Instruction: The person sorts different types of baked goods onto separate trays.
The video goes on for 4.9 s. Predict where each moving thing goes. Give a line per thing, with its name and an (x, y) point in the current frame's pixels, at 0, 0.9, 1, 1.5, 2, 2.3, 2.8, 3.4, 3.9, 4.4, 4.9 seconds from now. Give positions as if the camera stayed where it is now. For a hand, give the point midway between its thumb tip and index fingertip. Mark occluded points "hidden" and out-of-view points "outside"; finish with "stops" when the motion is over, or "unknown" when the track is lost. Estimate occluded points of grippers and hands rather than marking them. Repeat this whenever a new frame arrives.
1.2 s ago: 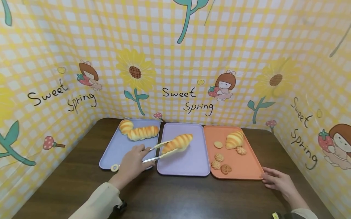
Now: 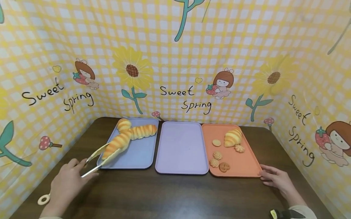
metal tongs with cream tips: (88, 167) (82, 173) (83, 173) (107, 163) (161, 155) (186, 156) (205, 149) (217, 144) (220, 146) (217, 145) (216, 144)
long striped croissant: (117, 145) (113, 153) stops
left hand: (89, 168) (81, 172) (81, 171) (105, 162) (158, 155) (181, 156) (201, 149) (211, 145) (211, 152) (209, 149) (208, 147)

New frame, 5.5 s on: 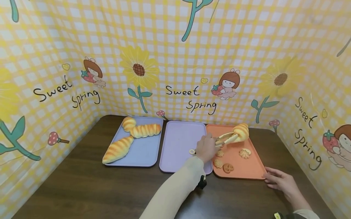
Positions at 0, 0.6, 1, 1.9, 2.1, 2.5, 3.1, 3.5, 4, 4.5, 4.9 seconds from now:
metal tongs with cream tips: (219, 142) (208, 142) (200, 143) (178, 147) (172, 150) (156, 154) (127, 163) (112, 170) (108, 174) (108, 175) (118, 167)
plump striped croissant: (240, 133) (234, 134) (228, 134) (209, 135) (204, 135) (191, 135) (162, 138) (147, 145) (141, 150) stops
left hand: (213, 144) (204, 144) (195, 145) (174, 148) (168, 151) (153, 154) (127, 163) (111, 170) (106, 174) (105, 173) (119, 166)

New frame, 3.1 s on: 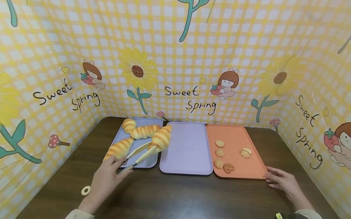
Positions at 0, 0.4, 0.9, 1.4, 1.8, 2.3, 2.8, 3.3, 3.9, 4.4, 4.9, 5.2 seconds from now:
metal tongs with cream tips: (127, 164) (112, 172) (108, 176) (108, 177) (118, 169) (164, 154) (202, 154) (222, 156) (228, 156) (228, 156) (226, 155) (224, 154)
plump striped croissant: (161, 139) (146, 147) (141, 151) stops
left hand: (127, 164) (111, 172) (106, 176) (105, 175) (118, 168) (160, 154) (198, 153) (216, 156) (220, 161) (219, 159) stops

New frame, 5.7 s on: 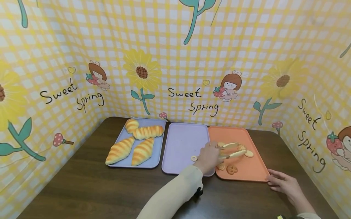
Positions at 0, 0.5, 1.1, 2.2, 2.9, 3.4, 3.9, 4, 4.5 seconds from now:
metal tongs with cream tips: (222, 153) (214, 148) (200, 142) (183, 138) (182, 138) (183, 136) (192, 134) (197, 135) (212, 143)
swirled flower cookie: (241, 148) (232, 142) (216, 136) (195, 133) stops
left hand: (215, 155) (207, 149) (194, 143) (176, 141) (175, 142) (178, 138) (187, 137) (191, 137) (206, 143)

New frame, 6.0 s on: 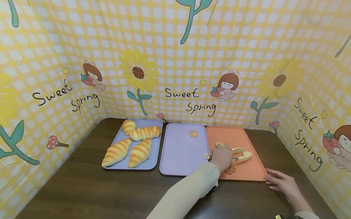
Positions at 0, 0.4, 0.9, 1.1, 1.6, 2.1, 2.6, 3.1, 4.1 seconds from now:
metal tongs with cream tips: (233, 155) (232, 155) (237, 156) (237, 159) (238, 163) (240, 163) (238, 162) (234, 160) (231, 160)
pale flat round biscuit: (247, 155) (250, 155) (258, 171) (258, 171) (258, 171) (258, 171) (256, 169) (253, 166) (249, 166)
left hand: (222, 157) (222, 158) (228, 161) (226, 165) (229, 167) (231, 165) (230, 164) (227, 162) (223, 161)

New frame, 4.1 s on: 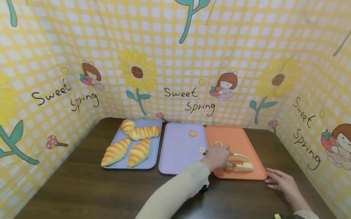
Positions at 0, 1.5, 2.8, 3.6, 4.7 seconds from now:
metal tongs with cream tips: (230, 159) (227, 157) (213, 151) (199, 147) (180, 146)
pale flat round biscuit: (248, 165) (246, 162) (234, 153) (219, 147) (202, 145)
left hand: (222, 161) (219, 160) (207, 151) (192, 147) (173, 147)

